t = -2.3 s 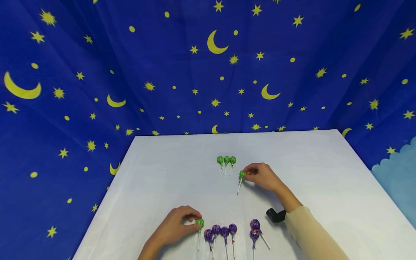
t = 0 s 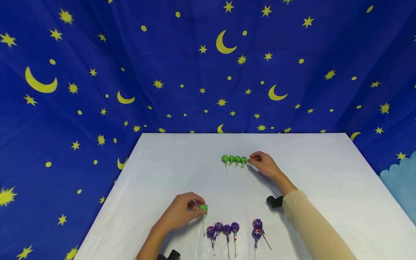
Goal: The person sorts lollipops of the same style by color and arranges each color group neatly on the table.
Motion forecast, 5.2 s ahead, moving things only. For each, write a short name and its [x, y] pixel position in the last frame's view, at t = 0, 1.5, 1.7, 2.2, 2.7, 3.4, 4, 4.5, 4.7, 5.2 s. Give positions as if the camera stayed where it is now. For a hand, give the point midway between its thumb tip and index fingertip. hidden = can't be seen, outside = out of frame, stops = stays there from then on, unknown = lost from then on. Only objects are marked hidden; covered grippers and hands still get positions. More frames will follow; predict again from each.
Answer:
green lollipop: [203, 210] [202, 210] [202, 210] [201, 206] [205, 200] [208, 192] [211, 182] [211, 175] [212, 174] [212, 171]
left hand: [203, 209] [202, 208] [202, 208] [201, 205] [205, 198] [207, 191] [210, 180] [210, 175] [211, 173] [211, 169]
right hand: [248, 159] [252, 198] [252, 205] [253, 221] [253, 225] [253, 224] stops

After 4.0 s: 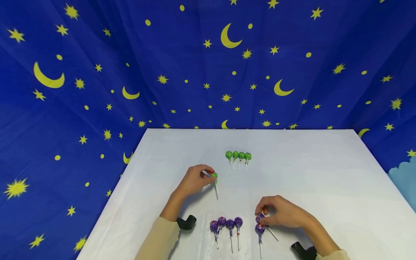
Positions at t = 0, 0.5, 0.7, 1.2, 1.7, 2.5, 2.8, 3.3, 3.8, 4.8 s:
green lollipop: [214, 178] [215, 171] [216, 170] [216, 166] [220, 160] [223, 155] stops
left hand: [213, 176] [214, 170] [215, 169] [215, 165] [220, 159] [222, 154] [222, 152] [215, 154] [214, 161] [213, 187]

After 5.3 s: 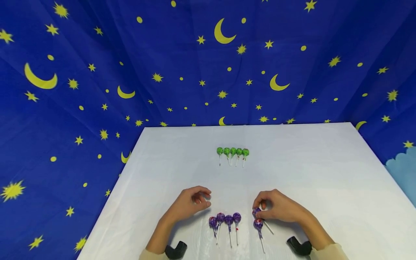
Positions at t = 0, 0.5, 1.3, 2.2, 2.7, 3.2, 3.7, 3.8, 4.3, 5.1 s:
purple lollipop: [257, 213] [256, 212] [254, 206] [243, 182] [237, 174] [234, 170] stops
left hand: [209, 199] [210, 210] [210, 222] [211, 220] [211, 219] stops
right hand: [254, 213] [253, 212] [251, 206] [241, 181] [235, 173] [232, 169] [231, 168] [231, 168] [232, 166] [233, 165]

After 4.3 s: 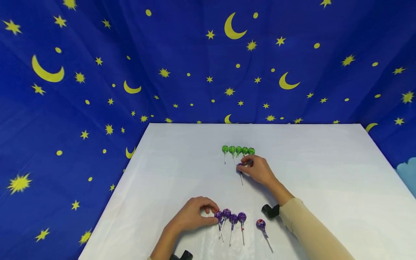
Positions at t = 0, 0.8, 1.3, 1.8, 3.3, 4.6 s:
right hand: [238, 165] [239, 164] [242, 168] [245, 174] [255, 211] [258, 225]

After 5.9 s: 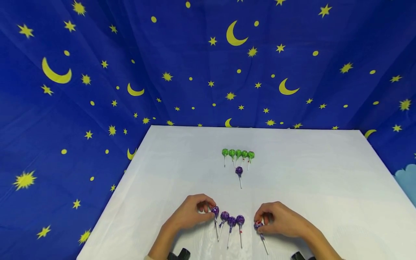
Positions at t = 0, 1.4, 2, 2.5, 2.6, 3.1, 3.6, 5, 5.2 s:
purple lollipop: [215, 211] [219, 203] [219, 198] [221, 197] [222, 196] [222, 191] [222, 187] [227, 175] [228, 173]
left hand: [213, 212] [217, 204] [218, 199] [220, 197] [220, 197] [220, 192] [220, 188] [225, 175] [227, 173]

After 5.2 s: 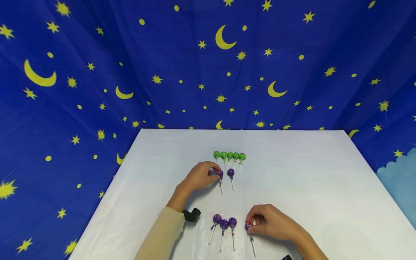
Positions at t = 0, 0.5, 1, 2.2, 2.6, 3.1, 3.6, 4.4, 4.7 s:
left hand: [218, 175] [221, 173] [222, 172] [215, 175] [213, 179] [212, 189] [214, 200] [217, 216] [217, 219]

